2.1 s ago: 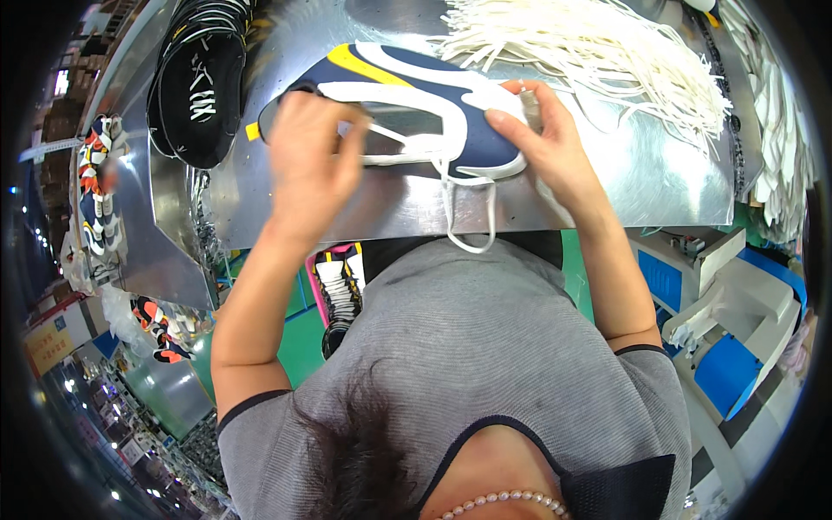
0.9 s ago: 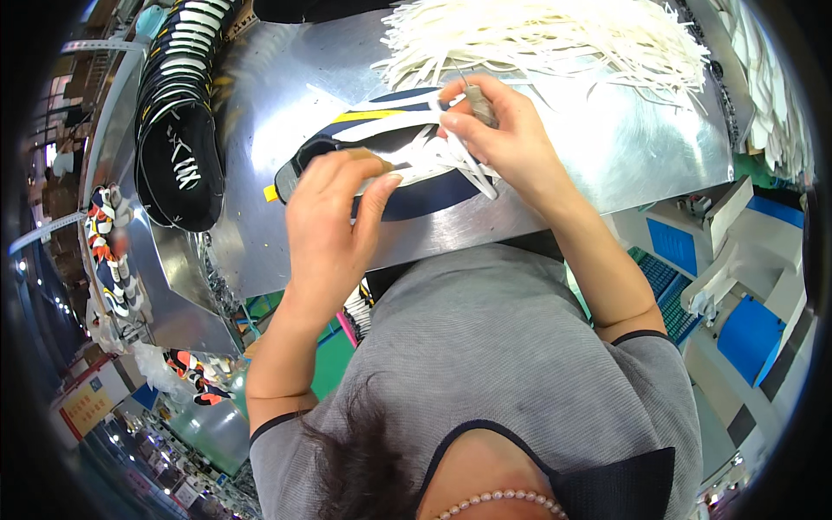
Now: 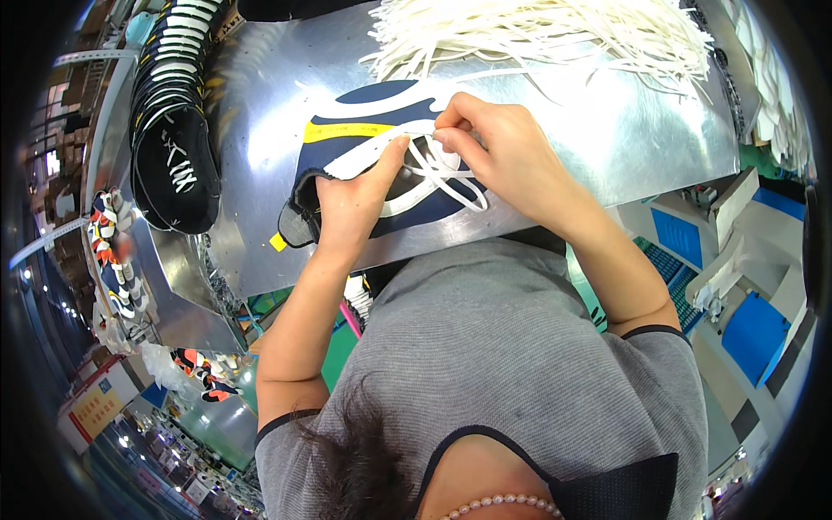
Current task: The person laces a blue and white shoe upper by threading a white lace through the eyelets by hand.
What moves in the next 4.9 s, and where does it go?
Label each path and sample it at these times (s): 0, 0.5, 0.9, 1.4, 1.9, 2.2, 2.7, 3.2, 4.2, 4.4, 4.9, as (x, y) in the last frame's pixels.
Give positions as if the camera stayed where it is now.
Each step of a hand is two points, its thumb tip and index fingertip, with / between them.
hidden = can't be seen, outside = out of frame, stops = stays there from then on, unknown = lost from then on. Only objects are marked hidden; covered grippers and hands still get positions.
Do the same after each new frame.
blue and white shoe upper: (390, 156) (392, 161) (394, 168) (391, 165) (393, 162) (386, 164) (381, 164) (394, 179) (379, 195) (393, 200) (383, 212)
white shoelace: (442, 166) (458, 164) (424, 158) (425, 155) (425, 159) (426, 162) (405, 160) (420, 183) (437, 239) (428, 217) (426, 212)
lacing awl with wrapped handle: (462, 133) (442, 90) (430, 89) (443, 142) (454, 199) (456, 195) (440, 192) (437, 197) (430, 207) (453, 149) (417, 152)
left hand: (404, 144)/(393, 129) (405, 153)/(404, 137) (340, 213)/(366, 192) (406, 196)/(397, 191) (405, 190)/(376, 168) (415, 204)/(388, 188) (405, 205)/(397, 202) (405, 226)/(395, 218) (415, 255)/(414, 253) (423, 256)/(421, 251) (404, 203)/(371, 173)
right hand: (441, 132)/(450, 132) (433, 99)/(431, 90) (423, 96)/(430, 90) (443, 79)/(447, 62) (448, 204)/(454, 192) (449, 201)/(457, 195) (419, 189)/(431, 175) (440, 211)/(450, 187) (430, 223)/(414, 207) (416, 174)/(400, 157) (393, 184)/(398, 181)

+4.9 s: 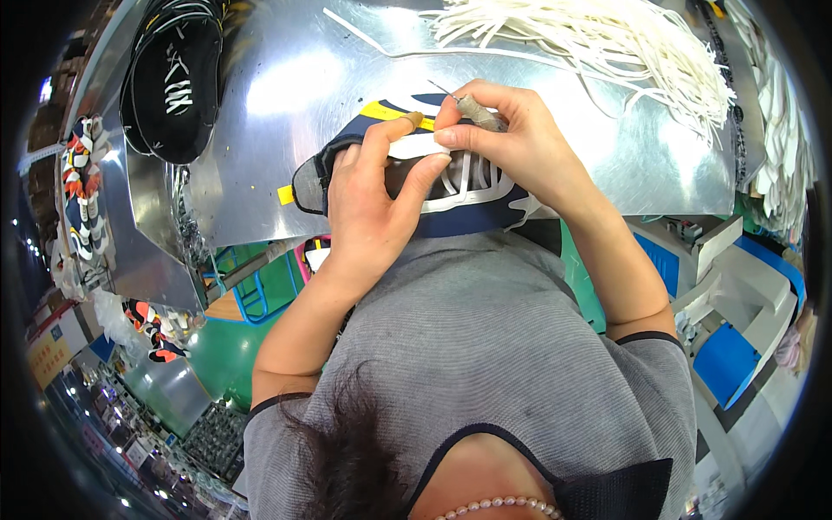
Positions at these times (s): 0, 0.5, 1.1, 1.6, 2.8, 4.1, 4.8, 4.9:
blue and white shoe upper: (419, 166) (415, 155) (428, 143) (425, 119) (415, 109) (414, 120) (419, 131) (421, 132)
white shoelace: (468, 175) (460, 175) (466, 145) (469, 113) (452, 103) (462, 150) (477, 147) (481, 136)
lacing awl with wrapped handle: (474, 112) (498, 153) (557, 131) (560, 142) (506, 87) (532, 169) (501, 115) (495, 107)
left hand: (445, 161)/(414, 122) (435, 157)/(413, 129) (418, 133)/(398, 103) (445, 175)/(429, 134) (450, 156)/(427, 111) (435, 163)/(425, 157) (448, 180)/(440, 171) (449, 182)/(439, 168)
right hand: (440, 138)/(444, 137) (481, 156)/(492, 147) (527, 155)/(541, 127) (527, 159)/(528, 142) (465, 83)/(469, 73) (523, 155)/(531, 142) unknown

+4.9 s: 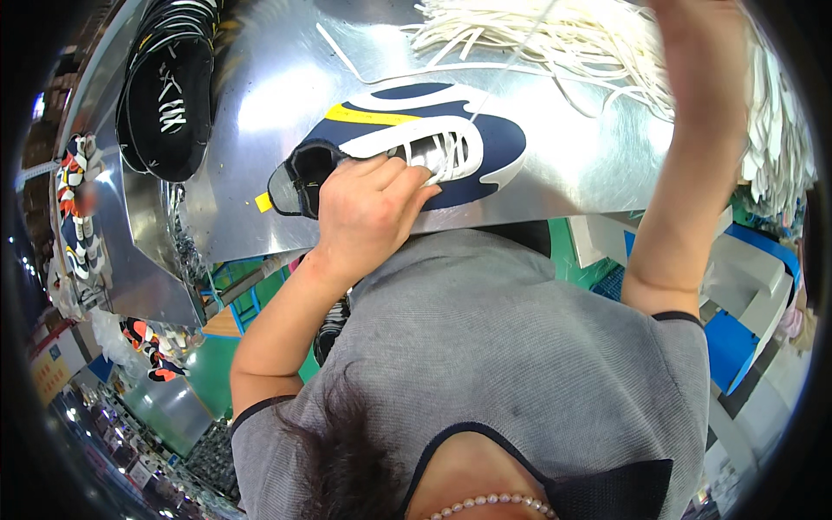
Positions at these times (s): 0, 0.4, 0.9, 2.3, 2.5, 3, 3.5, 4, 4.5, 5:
blue and white shoe upper: (400, 146) (381, 150) (378, 152) (380, 142) (381, 149) (384, 137) (387, 140) (394, 126) (380, 131) (386, 133)
white shoelace: (452, 146) (418, 145) (423, 145) (420, 148) (428, 158) (421, 139) (408, 147) (419, 121) (410, 116) (419, 118)
lacing awl with wrapped handle: (468, 116) (443, 86) (430, 91) (458, 128) (446, 126) (459, 113) (428, 138) (473, 190) (457, 127) (460, 133)
left hand: (430, 191)/(420, 178) (386, 136)/(361, 107) (402, 131)/(374, 108) (391, 137)/(359, 108) (400, 146)/(372, 114) (390, 128)/(369, 100) (405, 135)/(385, 92) (377, 122)/(354, 92) (395, 173)/(377, 151) (404, 162)/(382, 150)

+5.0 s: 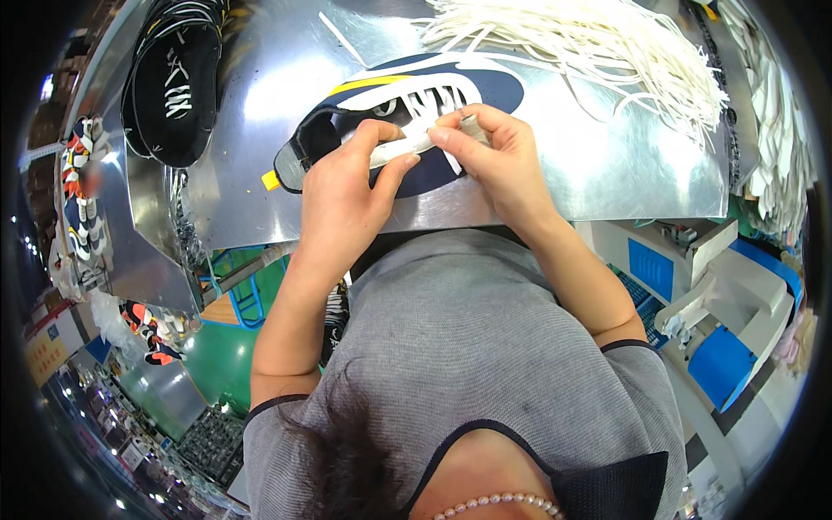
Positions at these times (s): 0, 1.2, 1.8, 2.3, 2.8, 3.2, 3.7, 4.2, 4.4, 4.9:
blue and white shoe upper: (397, 123) (380, 120) (387, 119) (402, 125) (410, 148) (407, 148) (381, 164) (158, 178) (172, 122) (175, 109)
white shoelace: (432, 110) (408, 103) (420, 108) (427, 116) (443, 142) (435, 144) (420, 145) (147, 195) (166, 123) (165, 106)
lacing awl with wrapped handle: (473, 129) (458, 116) (449, 165) (453, 122) (456, 78) (453, 73) (452, 93) (446, 110) (443, 120) (425, 172)
white shoelace: (361, 61) (361, 61) (361, 61) (361, 61) (361, 61) (361, 61) (361, 61) (328, 21) (327, 45) (393, 215)
left hand: (413, 154)/(391, 141) (411, 157)/(392, 140) (409, 163)/(395, 143) (417, 184)/(409, 159) (384, 179)/(408, 174) (384, 191)/(396, 185) (338, 222)/(336, 195) (207, 126)/(197, 116) (203, 53)/(185, 60) outside
right hand: (436, 133)/(434, 134) (414, 120)/(415, 118) (444, 165)/(451, 165) (421, 165)/(434, 158) (450, 85)/(442, 77) (449, 79)/(444, 74) (431, 100)/(429, 86) (328, 36)/(341, 25) (338, 52)/(338, 45) (398, 268)/(360, 247)

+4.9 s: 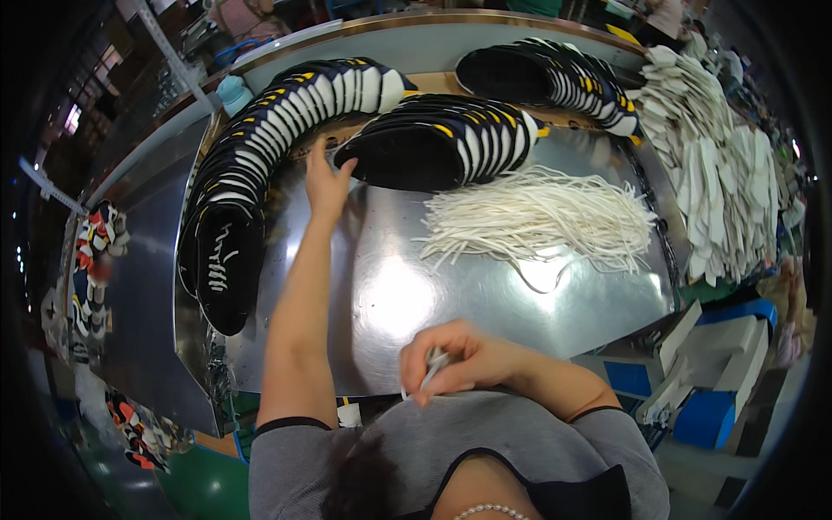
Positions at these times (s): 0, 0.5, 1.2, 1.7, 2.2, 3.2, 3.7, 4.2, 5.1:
lacing awl with wrapped handle: (437, 360) (502, 319) (400, 301) (422, 311) (418, 319) (434, 276) (436, 315) (481, 380) (459, 343)
blue and white shoe upper: (400, 159) (345, 334) (350, 325) (361, 315) (362, 318) (357, 321) (348, 308) (287, 267) (314, 245)
white shoelace: (422, 380) (476, 366) (421, 350) (428, 351) (418, 347) (413, 353) (410, 334) (392, 298) (386, 276)
left hand: (345, 157)/(326, 140) (438, 333)/(445, 317) (353, 299)/(383, 309) (383, 310)/(393, 305) (387, 314)/(389, 304) (374, 329)/(374, 319) (372, 339)/(364, 327) (319, 280)/(303, 263) (337, 289)/(323, 270)
right hand: (426, 402)/(406, 394) (485, 329)/(480, 328) (382, 308)/(382, 311) (400, 318)/(401, 320) (412, 319)/(414, 313) (402, 304)/(413, 274) (410, 322)/(413, 314) (476, 388)/(464, 383) (440, 352)/(443, 352)

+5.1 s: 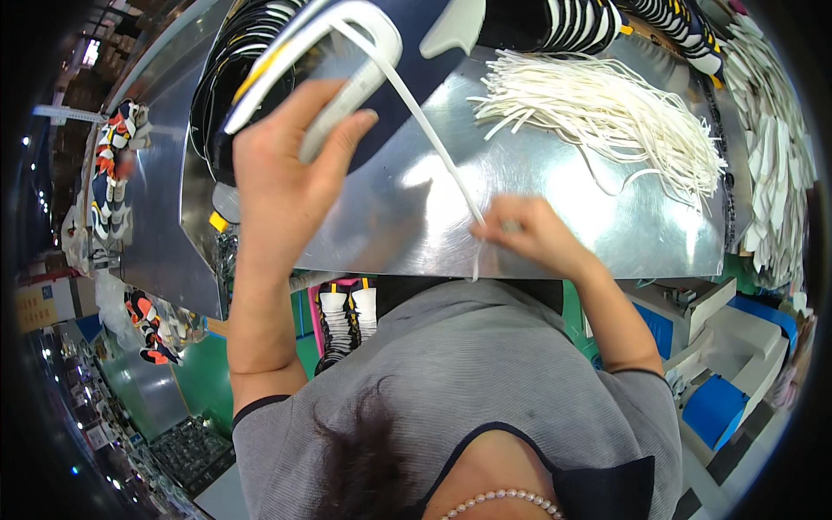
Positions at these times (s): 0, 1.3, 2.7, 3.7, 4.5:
lacing awl with wrapped handle: (507, 227) (501, 196) (539, 155) (593, 172) (548, 175)
blue and white shoe upper: (345, 71) (421, 179) (418, 164) (469, 171) (483, 173)
white shoelace: (429, 136) (459, 162) (463, 244) (349, 162) (535, 217)
left hand: (367, 116)/(351, 91) (452, 174)/(428, 183) (453, 193)/(442, 205) (174, 166)/(168, 163) (510, 167)/(515, 157)
right hand: (483, 234)/(485, 235) (481, 190)/(485, 184) (497, 168)/(517, 129) (571, 168)/(572, 155) (519, 180)/(514, 177)

